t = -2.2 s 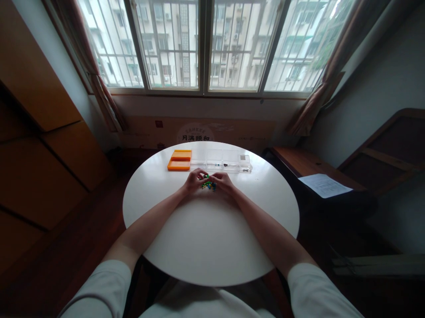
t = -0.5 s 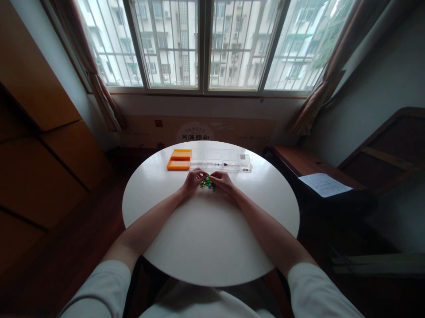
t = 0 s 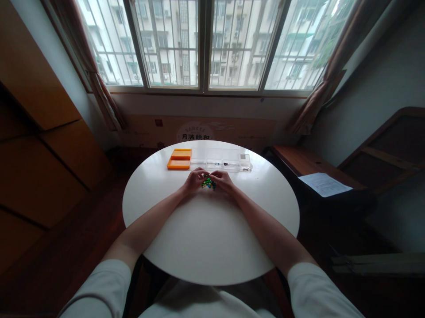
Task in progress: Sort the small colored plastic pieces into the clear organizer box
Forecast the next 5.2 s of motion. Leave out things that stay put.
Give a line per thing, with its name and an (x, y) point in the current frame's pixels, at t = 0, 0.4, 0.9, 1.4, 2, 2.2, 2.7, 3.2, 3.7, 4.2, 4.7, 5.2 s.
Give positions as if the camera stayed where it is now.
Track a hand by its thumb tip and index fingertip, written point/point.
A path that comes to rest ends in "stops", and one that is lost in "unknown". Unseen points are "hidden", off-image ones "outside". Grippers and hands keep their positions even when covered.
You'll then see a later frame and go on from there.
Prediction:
small green plastic piece: (208, 176) (208, 174) (211, 168) (205, 159) (197, 163) stops
left hand: (209, 178)/(210, 175) (207, 174)/(206, 172) (206, 173)/(206, 170) (197, 168)/(198, 168) (198, 169)/(199, 168) (198, 169)/(199, 168) (197, 173)/(200, 167) (198, 173)/(202, 173) (199, 173)/(203, 171) (207, 177)/(210, 174) stops
right hand: (210, 176)/(210, 177) (211, 174)/(210, 172) (213, 169)/(213, 169) (206, 161)/(208, 160) (213, 169)/(212, 169) (214, 175)/(212, 175) (210, 180)/(208, 179) (209, 183)/(206, 181) (210, 178)/(210, 179) (212, 175)/(212, 175) stops

